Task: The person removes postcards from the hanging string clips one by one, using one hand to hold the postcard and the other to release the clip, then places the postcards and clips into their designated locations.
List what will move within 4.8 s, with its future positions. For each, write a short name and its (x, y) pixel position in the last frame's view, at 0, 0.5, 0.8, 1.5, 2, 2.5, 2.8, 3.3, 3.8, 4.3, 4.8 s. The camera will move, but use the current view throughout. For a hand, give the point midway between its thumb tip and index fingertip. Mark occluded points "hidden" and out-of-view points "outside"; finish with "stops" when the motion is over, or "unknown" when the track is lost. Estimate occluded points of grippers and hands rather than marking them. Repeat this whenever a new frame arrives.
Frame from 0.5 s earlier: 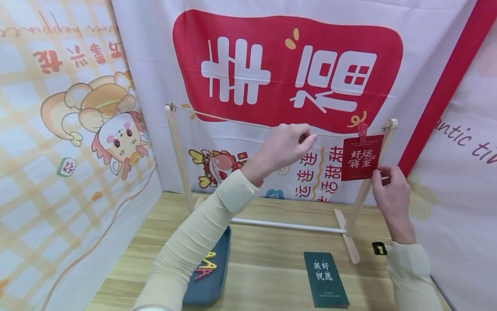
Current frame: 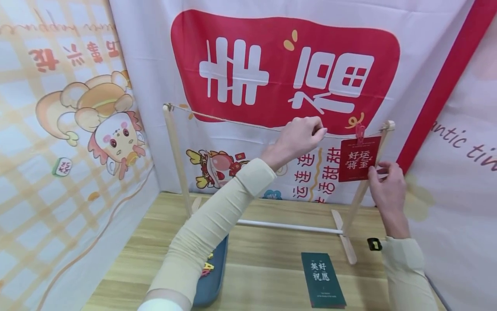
red postcard with white characters: (360, 159) (358, 159) (359, 159) (359, 159) (361, 160) (361, 161) (361, 160) (361, 161) (360, 163) (358, 169) (350, 183)
red plastic clip: (360, 134) (360, 134) (360, 134) (360, 132) (360, 136) (360, 136) (360, 135) (355, 134) (350, 126) (352, 119) (342, 113)
left hand: (320, 135) (349, 122) (355, 121) (359, 128) (356, 129) (356, 129) (355, 129) (351, 124) (346, 114) (345, 110) (334, 106)
right hand: (372, 165) (368, 168) (367, 169) (367, 171) (371, 170) (372, 171) (371, 172) (372, 173) (372, 176) (369, 183) (360, 197)

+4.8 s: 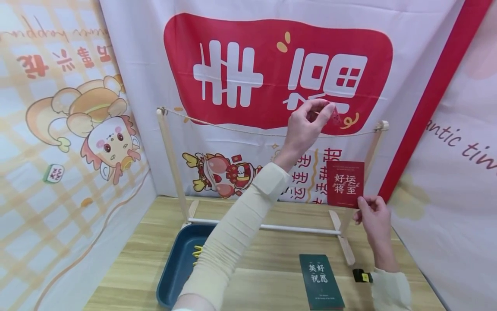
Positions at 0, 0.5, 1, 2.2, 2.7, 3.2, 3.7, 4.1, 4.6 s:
red postcard with white characters: (346, 184) (333, 204) (325, 226) (319, 262) (319, 270) (319, 274) (318, 278) stops
red plastic clip: (335, 114) (318, 122) (304, 137) (247, 191) (222, 222) (205, 254) (200, 272) (200, 282) (199, 285)
left hand: (327, 107) (309, 117) (297, 131) (237, 190) (215, 221) (200, 254) (199, 272) (198, 281) (188, 288)
right hand: (356, 198) (343, 217) (337, 233) (329, 268) (329, 275) (331, 281) (330, 285) (329, 287) (327, 286)

